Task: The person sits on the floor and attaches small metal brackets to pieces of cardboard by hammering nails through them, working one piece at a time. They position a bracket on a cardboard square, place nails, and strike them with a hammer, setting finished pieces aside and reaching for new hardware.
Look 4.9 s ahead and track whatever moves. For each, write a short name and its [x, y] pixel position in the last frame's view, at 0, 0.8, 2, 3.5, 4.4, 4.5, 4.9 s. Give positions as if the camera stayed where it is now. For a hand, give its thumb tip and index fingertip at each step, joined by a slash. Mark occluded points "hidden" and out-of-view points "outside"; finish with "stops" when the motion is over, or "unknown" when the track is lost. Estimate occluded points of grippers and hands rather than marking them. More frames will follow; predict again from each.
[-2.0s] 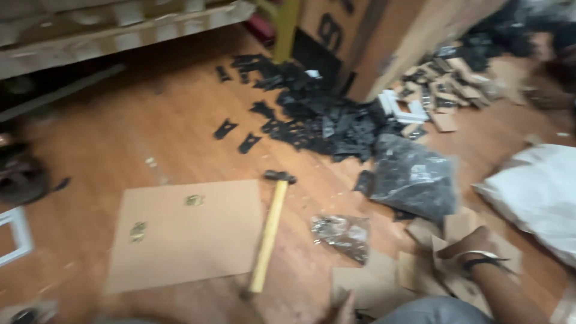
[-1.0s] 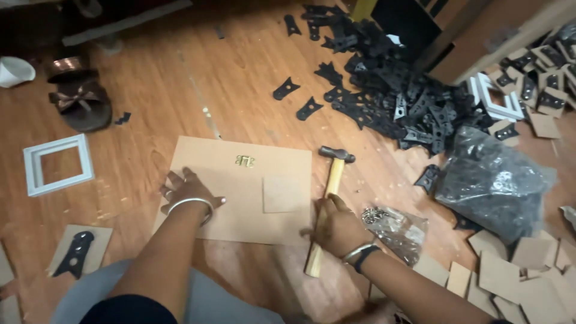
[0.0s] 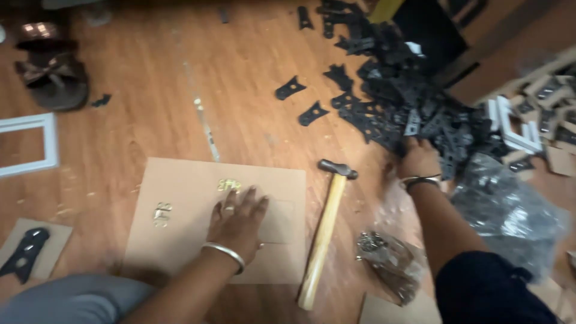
small cardboard square: [274, 221] hidden [260, 233] stops
black notched bracket: hidden [304, 243] [268, 232] stops
left hand: [260, 244]/[265, 198] [289, 261]/[295, 244] [246, 228]/[238, 220] [269, 237]/[244, 220] stops
right hand: [407, 156]/[409, 143] [324, 242]/[318, 238] [280, 235]/[282, 228] stops

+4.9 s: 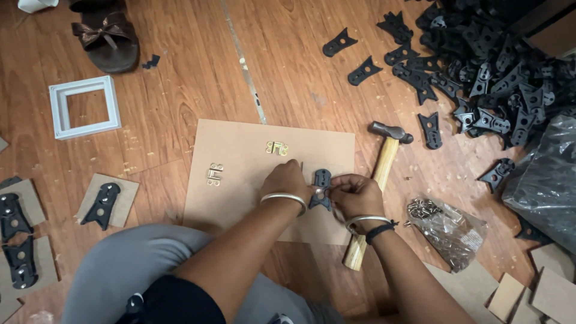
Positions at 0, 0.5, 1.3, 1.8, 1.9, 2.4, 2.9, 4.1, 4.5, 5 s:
wooden-handled hammer: [374, 193] [374, 193] [374, 193] [374, 193] [374, 193] [374, 193] [374, 193] [374, 193] [374, 193] [416, 172]
small silver nail: hidden hidden hidden hidden hidden [359, 179] [326, 171] [322, 172] [326, 174] [326, 174]
right hand: [330, 192]/[331, 185] [413, 211]/[413, 204] [407, 219]/[414, 215] [406, 218]/[414, 217] [406, 212]/[415, 213] [369, 175]/[371, 176] [333, 169]/[332, 170] [325, 169]/[328, 169] [345, 166]/[356, 163] [400, 179]/[403, 179]

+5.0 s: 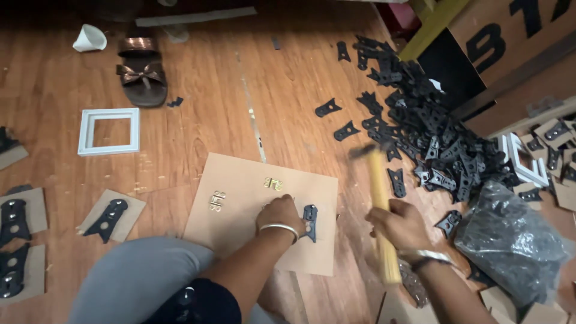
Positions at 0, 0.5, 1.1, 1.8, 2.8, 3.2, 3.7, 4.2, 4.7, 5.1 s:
wooden-handled hammer: [382, 210] [365, 224] [346, 234] [369, 231] [385, 191] [367, 202] [364, 209] stops
small silver nail: hidden hidden hidden hidden hidden hidden [330, 217] [309, 217] stops
left hand: [302, 225]/[287, 207] [301, 221]/[284, 208] [303, 223]/[287, 212] [306, 222]/[288, 210] [306, 224]/[287, 212] [307, 230]/[286, 218] [296, 235]/[285, 216] stops
right hand: [370, 215]/[372, 216] [382, 258]/[387, 240] [371, 266]/[384, 252] [376, 262]/[388, 247] [377, 229]/[383, 232] [353, 220]/[353, 209] [334, 219]/[333, 216] [311, 217]/[310, 218] [306, 217]/[307, 220] [309, 215]/[311, 215]

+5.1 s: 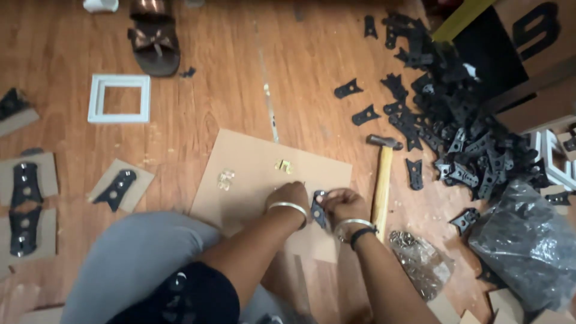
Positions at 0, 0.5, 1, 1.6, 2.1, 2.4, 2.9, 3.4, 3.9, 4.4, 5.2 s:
wooden-handled hammer: [381, 198] [384, 195] [383, 226] [367, 242] [352, 235] [359, 240] [366, 222] [400, 209] [370, 215] [398, 187] [344, 217]
small cardboard square: [320, 205] [317, 204] [314, 202] [312, 206] [313, 205] [316, 206] [320, 206] [324, 199] [325, 199] [300, 185] [309, 184]
black notched bracket: [320, 209] [317, 207] [314, 204] [313, 208] [312, 209] [315, 210] [320, 209] [325, 200] [325, 190] hidden hidden
left hand: [303, 214]/[297, 195] [299, 218]/[295, 196] [303, 222]/[292, 195] [301, 225]/[289, 199] [302, 225]/[288, 198] [306, 226]/[293, 200] [310, 225]/[295, 196] [342, 222]/[311, 183] [336, 214]/[330, 177] [299, 188]/[277, 160] [308, 200]/[296, 171]
right hand: [321, 197]/[324, 197] [371, 210]/[379, 215] [401, 276]/[397, 270] [383, 270]/[380, 266] [374, 267]/[374, 268] [389, 272]/[387, 261] [395, 260]/[391, 262] [395, 237]/[389, 258] [344, 236]/[379, 241] [398, 225]/[393, 229] [361, 239]/[361, 240]

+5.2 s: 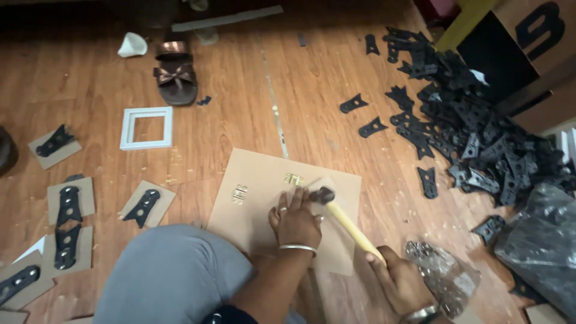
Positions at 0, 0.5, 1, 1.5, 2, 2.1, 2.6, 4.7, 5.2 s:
wooden-handled hammer: [354, 232] [373, 208] [388, 216] [374, 228] [372, 228] [387, 217] [398, 234] [381, 230] [381, 230]
left hand: [319, 217]/[306, 189] [319, 216]/[304, 189] [318, 217]/[303, 189] [311, 212]/[302, 184] [312, 211]/[302, 181] [314, 215]/[302, 182] [335, 212]/[313, 182] unknown
right hand: [374, 255]/[375, 256] [380, 241]/[378, 247] [377, 246]/[375, 252] [395, 253]/[389, 259] [368, 247]/[377, 259] [381, 237]/[377, 255] [392, 242]/[399, 251] outside outside

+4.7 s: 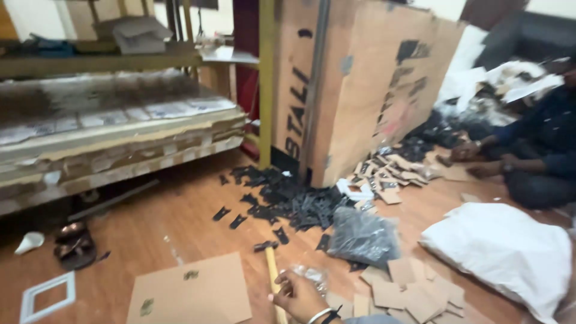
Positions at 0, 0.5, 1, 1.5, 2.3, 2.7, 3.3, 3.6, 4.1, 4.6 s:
large brown backing board with brass hangers: [189, 295] [189, 295] [189, 295] [189, 295] [189, 295] [189, 295] [189, 295] [199, 278] [203, 282] [207, 286]
small cardboard square: hidden hidden hidden hidden hidden hidden hidden [317, 302] [232, 272] [223, 281]
right hand: [274, 295]/[282, 282] [321, 274]/[323, 265] [315, 277]/[322, 269] [288, 304]/[300, 295] outside outside [297, 319]/[297, 311] [329, 311]/[324, 291] [248, 273]/[254, 270] [251, 280]/[258, 271]

